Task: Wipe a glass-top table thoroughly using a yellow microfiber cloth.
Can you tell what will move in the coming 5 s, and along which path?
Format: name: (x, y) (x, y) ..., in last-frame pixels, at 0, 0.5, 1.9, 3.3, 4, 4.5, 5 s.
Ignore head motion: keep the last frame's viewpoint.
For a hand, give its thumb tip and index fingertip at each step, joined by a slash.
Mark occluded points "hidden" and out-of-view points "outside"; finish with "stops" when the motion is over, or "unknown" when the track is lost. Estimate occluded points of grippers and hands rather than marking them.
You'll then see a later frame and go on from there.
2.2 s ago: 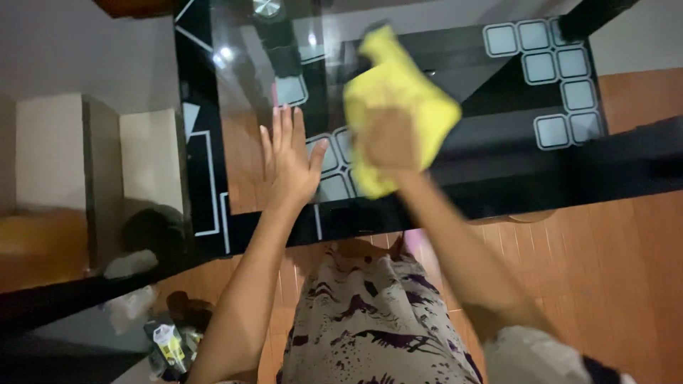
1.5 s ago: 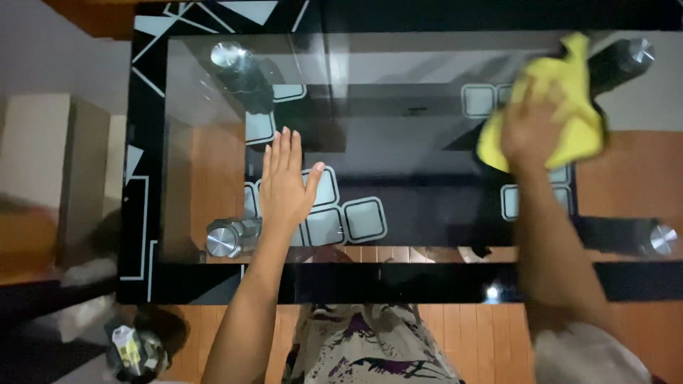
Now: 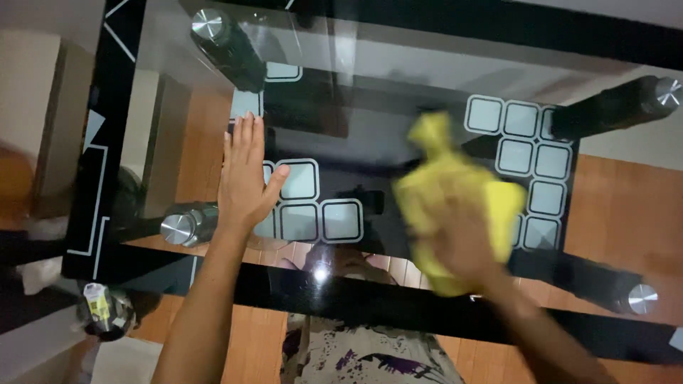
yellow microfiber cloth: (457, 210) (386, 133) (682, 117) (603, 200) (530, 279) (600, 166) outside
left hand: (290, 164)/(259, 117) (295, 161)/(267, 124) (437, 211)/(400, 179) (457, 266)/(413, 247) (515, 309)/(469, 295) (513, 305)/(466, 294) (524, 311)/(475, 304)
right hand: (421, 227)/(420, 200) (340, 165)/(349, 115) (619, 117)/(645, 86) (575, 227)/(563, 209) (519, 312)/(485, 296) (550, 192)/(552, 155) (645, 246)/(632, 214)

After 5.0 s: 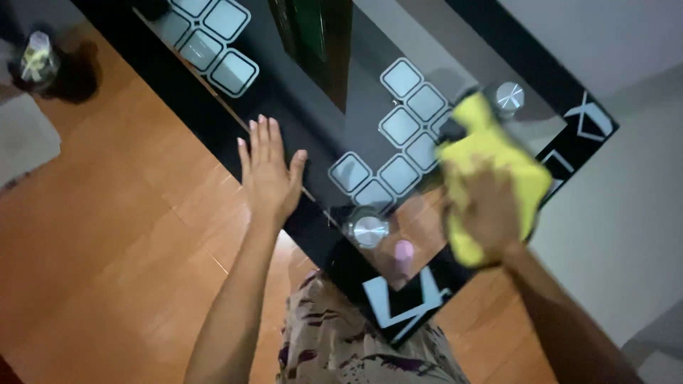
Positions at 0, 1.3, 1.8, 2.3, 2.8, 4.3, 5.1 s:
yellow microfiber cloth: (491, 183) (398, 126) (550, 113) (410, 232) (391, 130) (491, 78) (433, 7)
left hand: (306, 154)/(275, 122) (351, 228)/(312, 210) (348, 236)/(308, 220) (341, 243)/(307, 222) (319, 288)/(291, 263) (340, 245)/(297, 236) (336, 210)/(293, 207)
right hand: (443, 201)/(452, 172) (364, 158)/(364, 125) (501, 132)/(507, 94) (387, 265)/(366, 234) (346, 160)/(351, 128) (448, 97)/(456, 63) (405, 32)/outside

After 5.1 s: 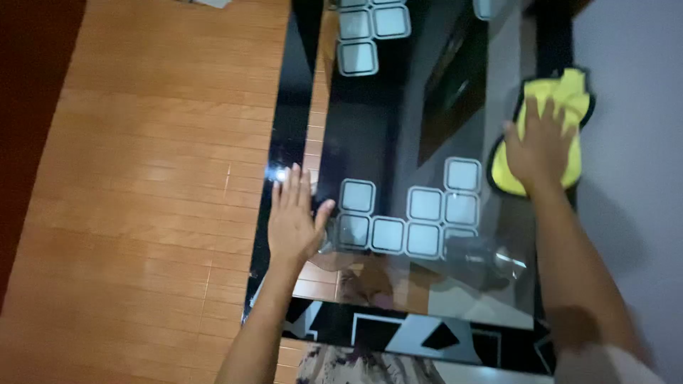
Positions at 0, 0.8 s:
yellow microfiber cloth: (541, 132) (441, 84)
right hand: (503, 130)/(529, 102) (397, 104)/(398, 71)

